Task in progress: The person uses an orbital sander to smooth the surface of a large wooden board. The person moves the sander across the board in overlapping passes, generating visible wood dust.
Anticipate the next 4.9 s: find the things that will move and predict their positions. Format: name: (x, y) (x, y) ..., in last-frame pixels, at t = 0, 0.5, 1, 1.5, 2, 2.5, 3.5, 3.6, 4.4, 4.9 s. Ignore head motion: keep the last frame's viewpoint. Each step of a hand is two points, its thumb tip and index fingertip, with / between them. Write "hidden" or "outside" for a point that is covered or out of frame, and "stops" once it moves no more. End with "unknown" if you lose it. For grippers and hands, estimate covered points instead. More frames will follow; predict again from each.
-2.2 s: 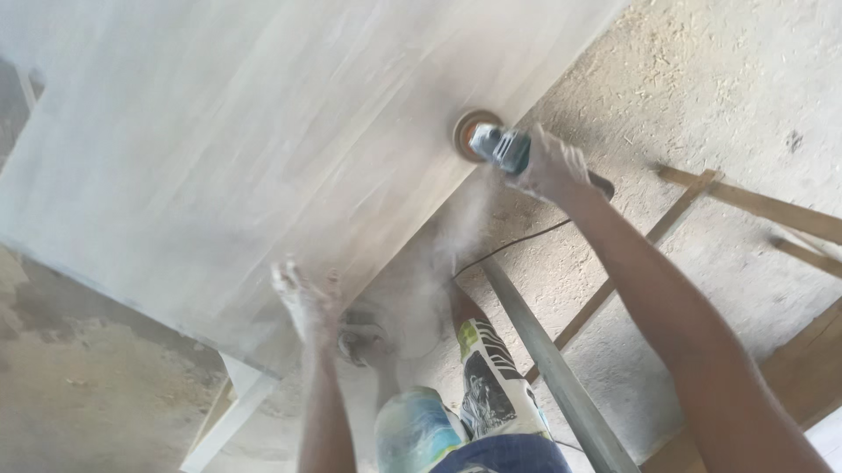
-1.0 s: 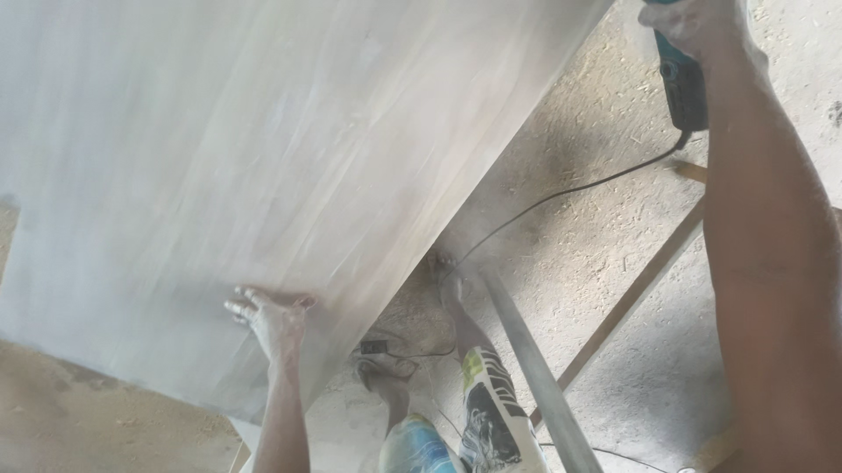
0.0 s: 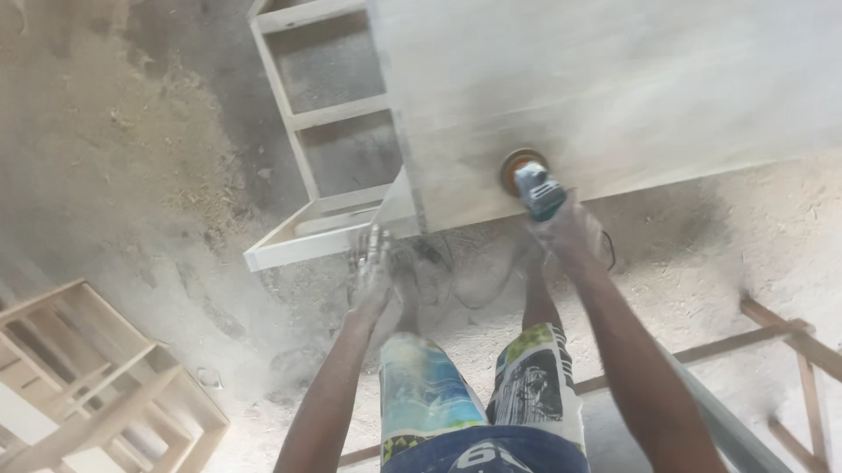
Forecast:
teal corded sander with orange disc: (545, 200) (456, 219) (630, 222) (761, 227) outside outside (401, 234) (363, 241) (615, 222) (742, 201)
left hand: (386, 262)/(384, 230) (384, 251)/(362, 229) (504, 215)/(454, 178) (591, 206)/(547, 146) (634, 185)/(596, 121) (627, 182)/(587, 123) (389, 241)/(409, 236) (355, 254)/(369, 248) (622, 237)/(594, 216) (755, 212)/(704, 203)
right hand: (529, 224)/(561, 200) (454, 241)/(479, 206) (617, 238)/(650, 217) (735, 242)/(794, 222) outside outside (406, 240)/(425, 227) (363, 253)/(385, 236) (615, 231)/(640, 220) (735, 208)/(762, 208)

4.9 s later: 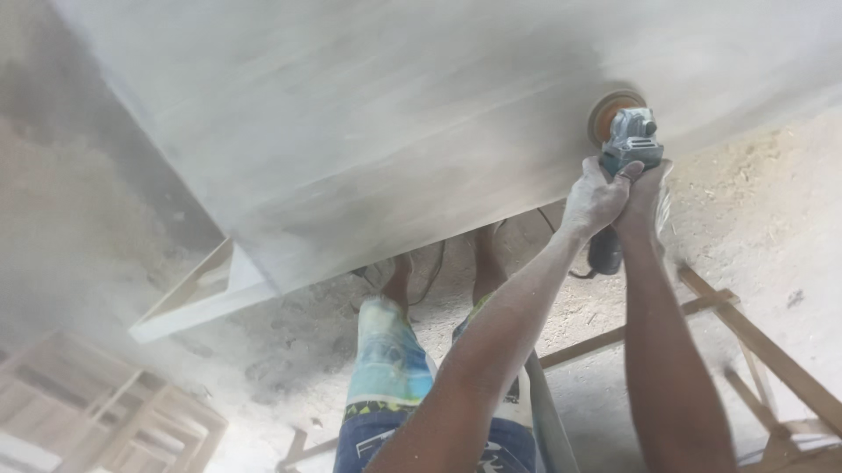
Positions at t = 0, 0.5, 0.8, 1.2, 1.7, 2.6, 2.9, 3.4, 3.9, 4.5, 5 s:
teal corded sander with orange disc: (626, 158) (333, 244) (430, 213) (600, 189) (749, 143) (834, 132) (746, 144) (507, 185) (309, 224) (226, 243) (288, 213)
left hand: (633, 164)/(596, 165) (323, 255)/(345, 238) (423, 228)/(422, 221) (601, 200)/(585, 189) (770, 151)/(731, 140) outside/(796, 137) (772, 145)/(722, 140) (514, 193)/(500, 185) (309, 230)/(322, 224) (219, 249)/(244, 234) (286, 223)/(306, 210)
right hand: (621, 165)/(647, 164) (325, 257)/(343, 231) (423, 225)/(450, 217) (605, 204)/(629, 191) (748, 151)/(765, 152) (823, 140)/outside (743, 158)/(759, 152) (508, 200)/(531, 180) (299, 242)/(314, 218) (212, 254)/(229, 232) (278, 228)/(296, 205)

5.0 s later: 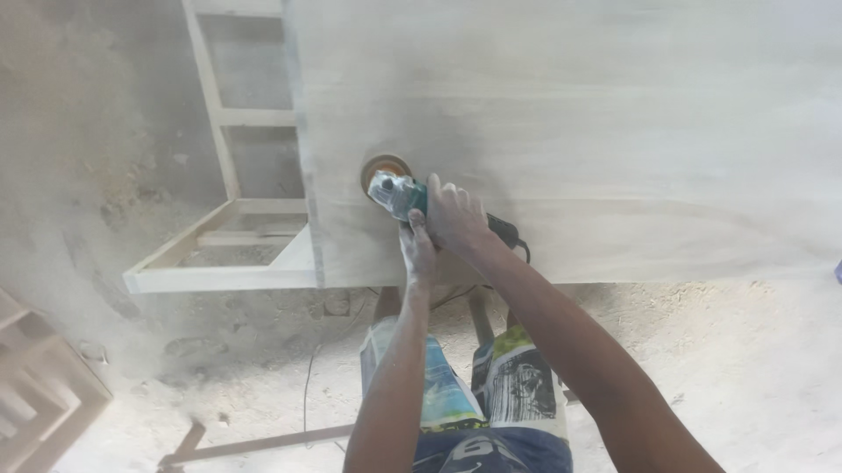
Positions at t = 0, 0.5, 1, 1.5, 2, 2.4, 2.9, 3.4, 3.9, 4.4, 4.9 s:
teal corded sander with orange disc: (414, 201) (576, 231) (680, 260) (749, 266) (811, 254) outside (721, 282) (493, 236) (362, 213) (459, 202) (564, 212)
left hand: (412, 211)/(413, 199) (581, 244)/(558, 223) (700, 276)/(666, 246) (771, 284)/(726, 259) (835, 268)/(786, 252) outside (738, 296)/(704, 275) (497, 245)/(482, 233) (361, 225)/(349, 205) (462, 208)/(453, 191) (570, 224)/(545, 200)
right hand: (411, 214)/(435, 199) (582, 246)/(601, 231) (684, 270)/(695, 264) (756, 275)/(763, 272) (812, 267)/(817, 262) outside (720, 297)/(738, 287) (488, 255)/(514, 241) (366, 239)/(385, 211) (461, 217)/(487, 199) (566, 228)/(590, 215)

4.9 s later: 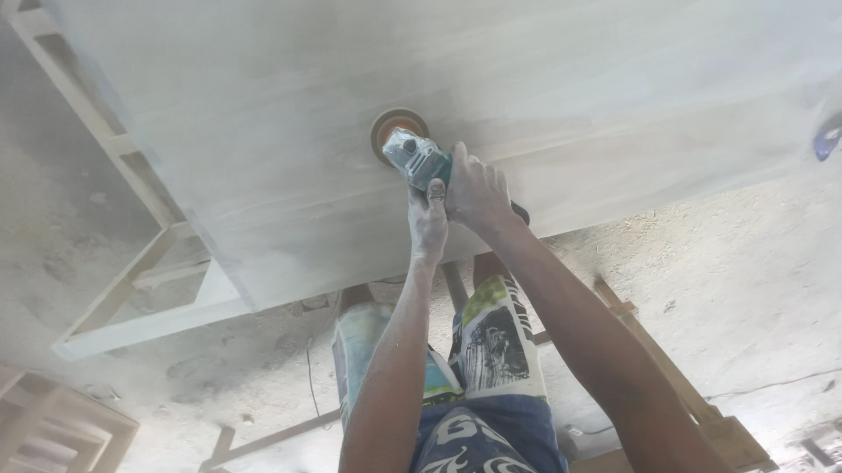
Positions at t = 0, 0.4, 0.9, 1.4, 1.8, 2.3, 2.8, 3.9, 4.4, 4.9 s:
teal corded sander with orange disc: (433, 171) (520, 170) (591, 181) (666, 175) (715, 155) (766, 125) (747, 147) (316, 204) (216, 213) (322, 193)
left hand: (437, 181)/(423, 163) (528, 185)/(506, 165) (607, 195)/(578, 169) (691, 192)/(649, 166) (740, 165)/(694, 156) (798, 129)/(752, 133) (780, 144)/(722, 148) (323, 212)/(323, 202) (213, 221)/(227, 206) (320, 198)/(326, 178)
right hand: (435, 186)/(457, 167) (523, 188)/(544, 171) (599, 192)/(613, 177) (668, 188)/(682, 178) (716, 170)/(728, 164) (758, 141)/(774, 127) (731, 156)/(754, 145) (312, 232)/(333, 204) (219, 237)/(235, 206) (325, 213)/(345, 186)

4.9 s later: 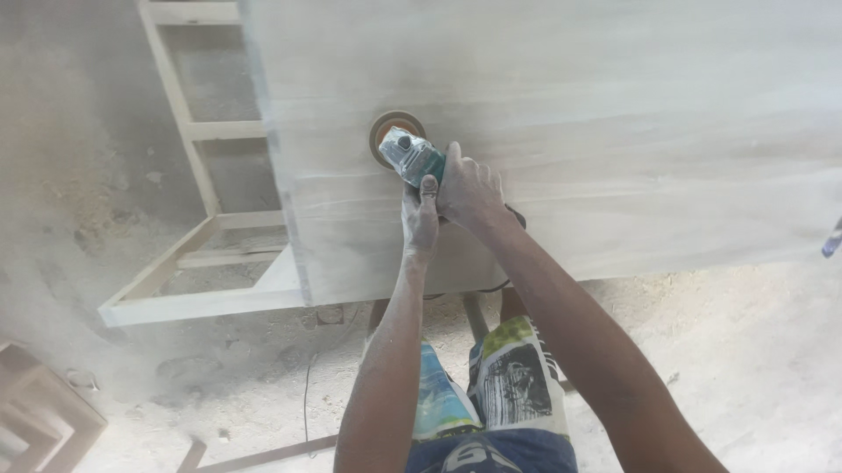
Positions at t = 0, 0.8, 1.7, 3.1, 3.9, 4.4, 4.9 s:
teal corded sander with orange disc: (426, 168) (591, 186) (703, 214) (811, 193) (442, 173) (276, 164) (382, 152)
left hand: (428, 172)/(423, 156) (603, 198)/(575, 175) (723, 235)/(680, 205) outside/(773, 191) (439, 174)/(439, 167) (267, 172)/(277, 163) (378, 158)/(378, 150)
right hand: (428, 188)/(453, 165) (594, 203)/(616, 190) (702, 232)/(721, 221) (800, 192)/(816, 181) (427, 204)/(452, 177) (264, 193)/(296, 169) (370, 177)/(401, 157)

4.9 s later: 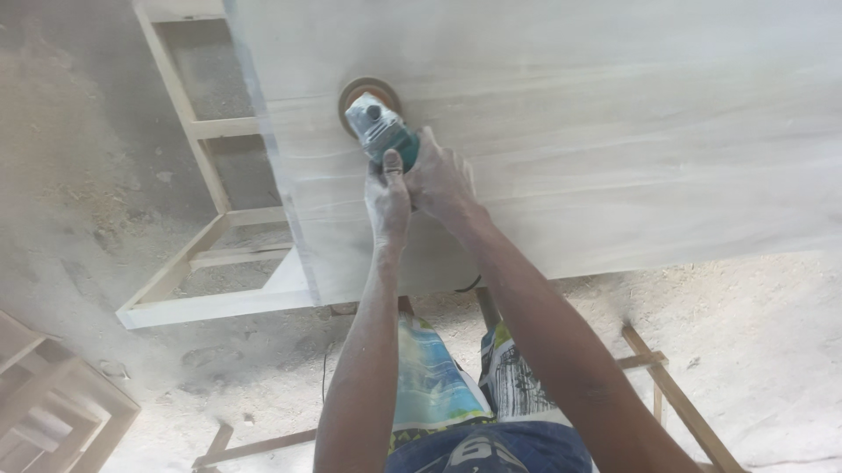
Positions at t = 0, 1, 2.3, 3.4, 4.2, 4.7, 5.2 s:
teal corded sander with orange disc: (393, 146) (586, 155) (742, 177) outside (597, 173) (362, 172) (427, 239)
left hand: (390, 152)/(389, 145) (595, 160)/(568, 164) (762, 185)/(707, 181) outside/(817, 169) (608, 177)/(569, 176) (358, 175)/(366, 173) (425, 250)/(412, 230)
right hand: (382, 171)/(413, 150) (575, 177)/(602, 165) (733, 189)/(742, 179) outside/(839, 165) (576, 187)/(593, 165) (346, 199)/(384, 169) (422, 259)/(449, 237)

